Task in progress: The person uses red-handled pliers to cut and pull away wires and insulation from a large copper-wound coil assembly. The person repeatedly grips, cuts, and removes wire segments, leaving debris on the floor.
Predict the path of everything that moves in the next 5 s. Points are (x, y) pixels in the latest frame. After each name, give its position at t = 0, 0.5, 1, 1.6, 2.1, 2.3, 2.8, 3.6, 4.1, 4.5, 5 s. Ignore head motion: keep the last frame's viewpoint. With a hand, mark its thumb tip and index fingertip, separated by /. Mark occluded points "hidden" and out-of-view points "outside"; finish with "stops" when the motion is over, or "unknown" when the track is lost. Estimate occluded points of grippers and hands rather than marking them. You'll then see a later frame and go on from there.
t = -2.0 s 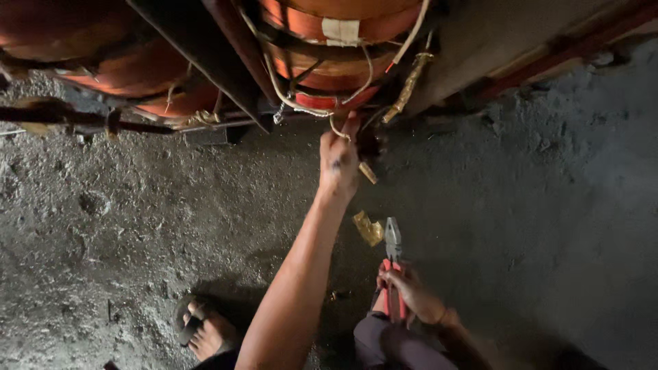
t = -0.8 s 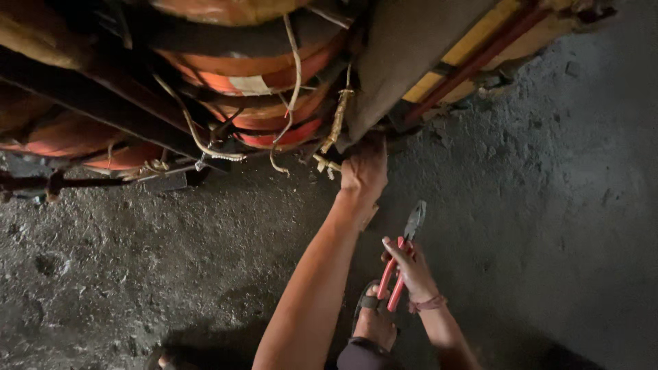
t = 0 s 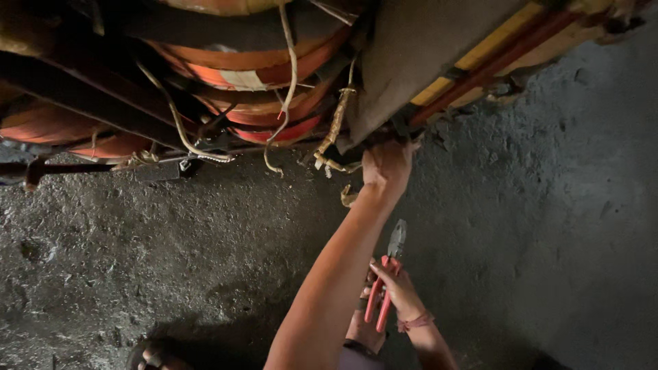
red-handled pliers: (391, 265) (405, 266) (367, 293) (400, 254) (429, 222) (423, 164) (420, 188) (380, 207) (386, 185) (389, 184) (397, 214)
left hand: (406, 152)/(402, 152) (377, 157)/(382, 142) (399, 152)/(399, 147) (401, 165)/(404, 148) (382, 145)/(380, 148) (368, 143)/(369, 139) (361, 161)/(353, 138) (373, 160)/(369, 146) (364, 145)/(360, 133) (356, 142)/(355, 127) (387, 159)/(388, 145)
right hand: (376, 265)/(377, 265) (390, 264)/(392, 267) (352, 301)/(365, 296) (346, 315)/(354, 289) (418, 203)/(412, 193) (425, 143)/(404, 128) (408, 165)/(401, 164) (367, 192)/(364, 195) (376, 170)/(374, 171) (381, 169)/(372, 168) (391, 201)/(384, 210)

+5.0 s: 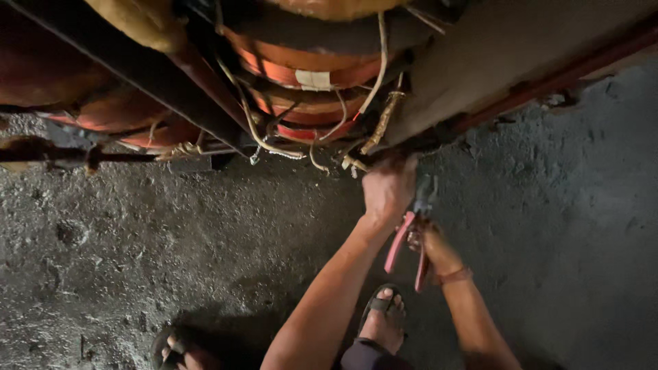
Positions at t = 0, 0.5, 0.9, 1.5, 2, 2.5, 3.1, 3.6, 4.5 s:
red-handled pliers: (417, 218) (447, 202) (441, 214) (434, 220) (443, 216) (420, 244) (434, 205) (422, 206) (463, 181)
left hand: (413, 163)/(415, 149) (426, 157)/(426, 144) (422, 160)/(423, 150) (445, 148)/(433, 149) (446, 142)/(429, 142) (431, 155)/(427, 139) (429, 159)/(426, 142) (435, 151)/(433, 134) (437, 153)/(443, 124)
right hand: (412, 205)/(404, 214) (442, 203)/(435, 203) (436, 209)/(431, 206) (429, 218)/(420, 224) (437, 211)/(432, 210) (414, 234)/(407, 245) (424, 200)/(420, 210) (399, 190)/(398, 201) (447, 159)/(446, 164)

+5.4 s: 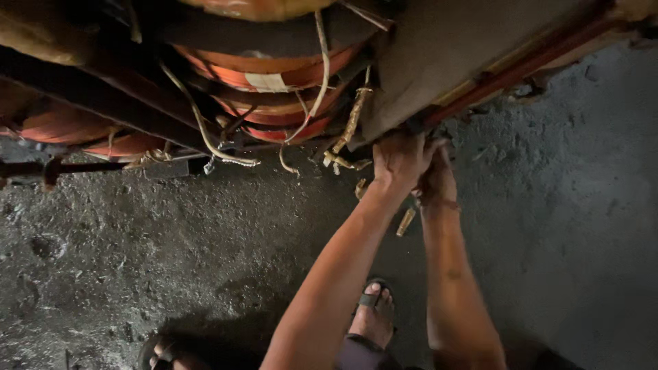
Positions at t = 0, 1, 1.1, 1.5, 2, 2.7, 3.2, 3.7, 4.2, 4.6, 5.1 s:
red-handled pliers: hidden (430, 205) (422, 208) (412, 199) (410, 201) (436, 272) (432, 220) (422, 171) (411, 178) (409, 182) (416, 185)
left hand: (433, 139)/(419, 133) (393, 161)/(407, 132) (390, 167)/(402, 139) (413, 150)/(413, 131) (410, 152)/(406, 135) (393, 152)/(406, 130) (408, 145)/(404, 129) (405, 134)/(402, 141) (411, 149)/(406, 134) (407, 151)/(405, 145) (408, 146)/(407, 133)
right hand: (441, 145)/(422, 142) (414, 197)/(414, 202) (406, 200)/(408, 204) (400, 201)/(402, 195) (399, 197)/(407, 204) (419, 272)/(412, 270) (421, 222)/(416, 220) (410, 173)/(412, 162) (395, 192)/(399, 188) (386, 186)/(397, 190) (407, 215)/(396, 207)

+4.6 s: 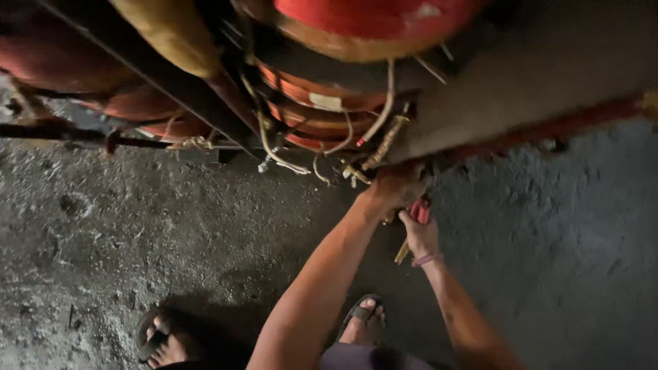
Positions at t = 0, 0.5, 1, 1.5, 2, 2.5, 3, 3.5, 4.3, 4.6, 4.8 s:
red-handled pliers: (422, 207) (428, 210) (400, 241) (410, 296) (430, 269) (453, 214) (470, 190) (470, 180) (465, 179) (464, 178) (459, 182)
left hand: (426, 177)/(425, 170) (428, 172)/(428, 160) (408, 187)/(417, 176) (496, 167)/(491, 164) (489, 155)/(487, 163) (471, 162)/(467, 165) (473, 161)/(468, 164) (502, 184)/(478, 183) (487, 176)/(469, 171) (486, 185)/(454, 183) (481, 182)/(457, 182)
right hand: (399, 206)/(409, 212) (415, 238)/(406, 228) (392, 256)/(379, 241) (390, 290)/(389, 287) (416, 271)/(410, 266) (438, 216)/(437, 204) (444, 185)/(451, 161) (425, 199)/(452, 170) (429, 191)/(445, 168) (426, 193)/(429, 169) (424, 188)/(423, 166)

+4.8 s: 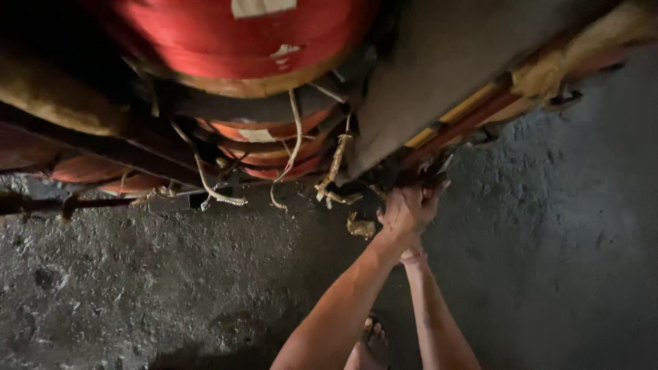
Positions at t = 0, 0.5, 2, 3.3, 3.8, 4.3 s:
red-handled pliers: (430, 187) (428, 185) (399, 283) (411, 284) (409, 288) (440, 227)
left hand: (448, 183)/(428, 187) (433, 183)/(419, 183) (451, 170)/(442, 182) (502, 143)/(499, 156) (477, 136)/(470, 158) (462, 158)/(458, 155)
right hand: (398, 199)/(394, 177) (395, 196)/(384, 178) (395, 283)/(380, 280) (407, 274)/(400, 267) (403, 277)/(394, 272) (433, 217)/(426, 207)

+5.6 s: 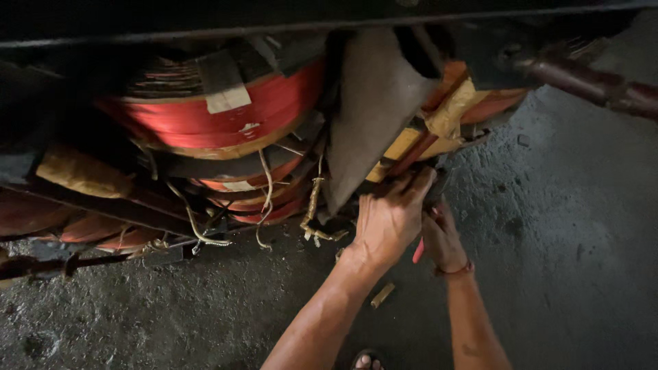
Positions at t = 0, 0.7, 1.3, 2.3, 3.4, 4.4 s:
red-handled pliers: (431, 214) (434, 204) (425, 203) (425, 206) (401, 281) (479, 203)
left hand: (418, 197)/(430, 169) (427, 240)/(395, 198) (415, 224)/(396, 201) (416, 229)/(402, 205) (414, 192)/(426, 168) (406, 197)/(419, 169)
right hand: (425, 215)/(418, 194) (414, 208)/(405, 200) (392, 200)/(396, 188) (386, 209)/(389, 194) (398, 288)/(388, 278) (442, 222)/(448, 225)

